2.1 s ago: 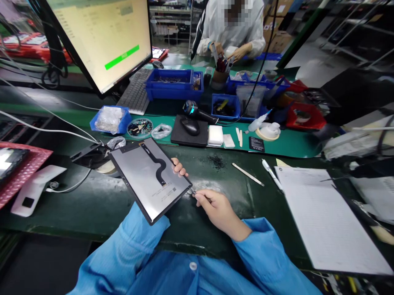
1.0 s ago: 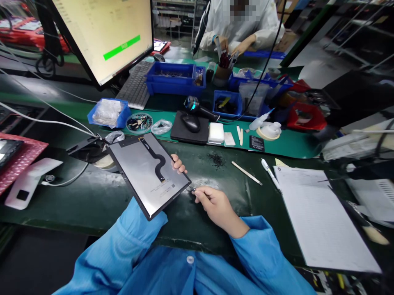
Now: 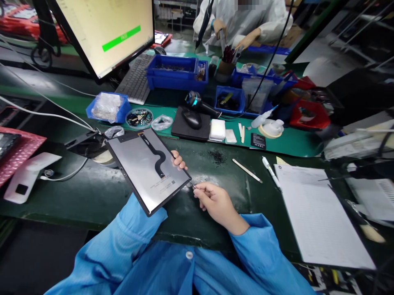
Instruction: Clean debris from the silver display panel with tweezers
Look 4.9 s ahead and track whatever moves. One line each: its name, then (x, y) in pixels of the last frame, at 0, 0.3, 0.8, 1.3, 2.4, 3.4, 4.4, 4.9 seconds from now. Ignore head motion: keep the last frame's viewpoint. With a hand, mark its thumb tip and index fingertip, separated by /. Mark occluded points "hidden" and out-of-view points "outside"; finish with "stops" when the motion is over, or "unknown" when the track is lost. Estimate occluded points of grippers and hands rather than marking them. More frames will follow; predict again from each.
silver display panel: (148, 170) (148, 170) (148, 170) (148, 170) (148, 170) (148, 170) (141, 166) (143, 166)
left hand: (167, 154)/(173, 157) (167, 154)/(173, 157) (166, 153)/(172, 157) (166, 153)/(172, 157) (168, 154)/(172, 157) (168, 154)/(173, 157) (163, 148)/(168, 151) (167, 151)/(168, 151)

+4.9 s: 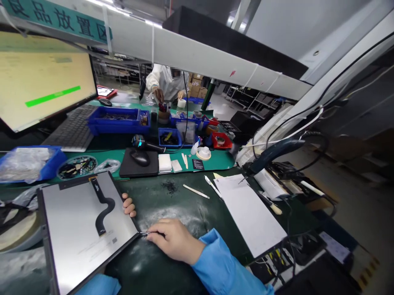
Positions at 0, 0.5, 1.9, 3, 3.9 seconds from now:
silver display panel: (85, 229) (88, 231) (100, 219) (103, 217) (104, 218)
metal tweezers: (149, 234) (148, 235) (154, 242) (152, 246) (153, 248)
left hand: (119, 197)/(120, 198) (120, 199)/(122, 200) (123, 201)/(129, 201) (131, 203)/(135, 203) (131, 203)/(137, 203)
right hand: (147, 238)/(145, 238) (146, 243)/(147, 238) (147, 249)/(147, 249) (147, 251)/(145, 252) (146, 254)/(144, 254)

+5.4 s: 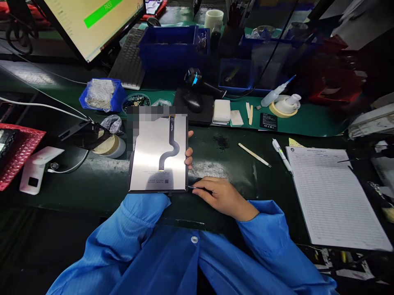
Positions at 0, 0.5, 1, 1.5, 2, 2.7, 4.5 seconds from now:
left hand: (167, 133)/(193, 133) (170, 133)/(193, 135) (170, 134)/(193, 135) (174, 134)/(193, 135) (175, 134)/(195, 136) (174, 135)/(194, 136) (169, 135)/(191, 139)

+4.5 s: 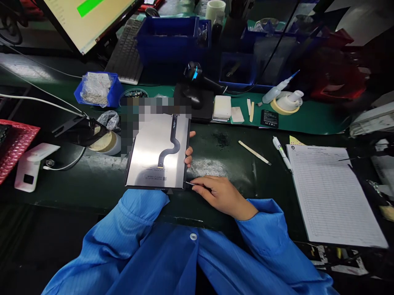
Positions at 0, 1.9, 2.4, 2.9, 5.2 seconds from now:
silver display panel: (159, 150) hidden hidden (155, 150) (129, 202)
metal tweezers: (196, 185) (213, 181) stops

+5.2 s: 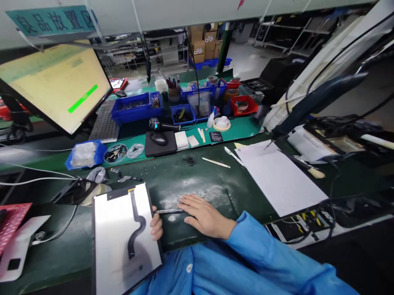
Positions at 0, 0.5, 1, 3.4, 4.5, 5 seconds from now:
silver display panel: (124, 239) (115, 236) (122, 230) hidden (122, 225) (117, 228)
long pale wooden stick: (216, 162) (216, 162) (215, 162) (188, 193) (196, 173) (201, 175)
left hand: (143, 212)/(154, 209) (137, 223)/(141, 219) (143, 203)/(151, 202) unknown
right hand: (183, 225)/(175, 212) (174, 211)/(165, 190) (214, 164)/(212, 161) (182, 197)/(180, 199) (195, 186)/(193, 181) (189, 175)/(186, 175)

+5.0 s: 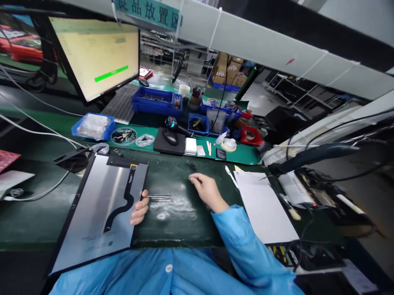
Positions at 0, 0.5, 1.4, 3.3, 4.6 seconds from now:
silver display panel: (106, 210) (105, 213) (144, 176) (150, 179) (144, 179)
metal tweezers: (159, 197) (159, 197) (191, 170) (187, 183) (187, 183)
long pale wooden stick: (201, 184) (204, 187) (217, 184) stops
left hand: (142, 191)/(150, 185) (142, 193)/(139, 197) (163, 161)/(173, 160) (156, 166)/(175, 169) (151, 157)/(167, 161)
right hand: (192, 180)/(188, 179) (210, 189)/(210, 192) (190, 167)/(186, 167) (163, 202)/(166, 209) (165, 195)/(168, 202)

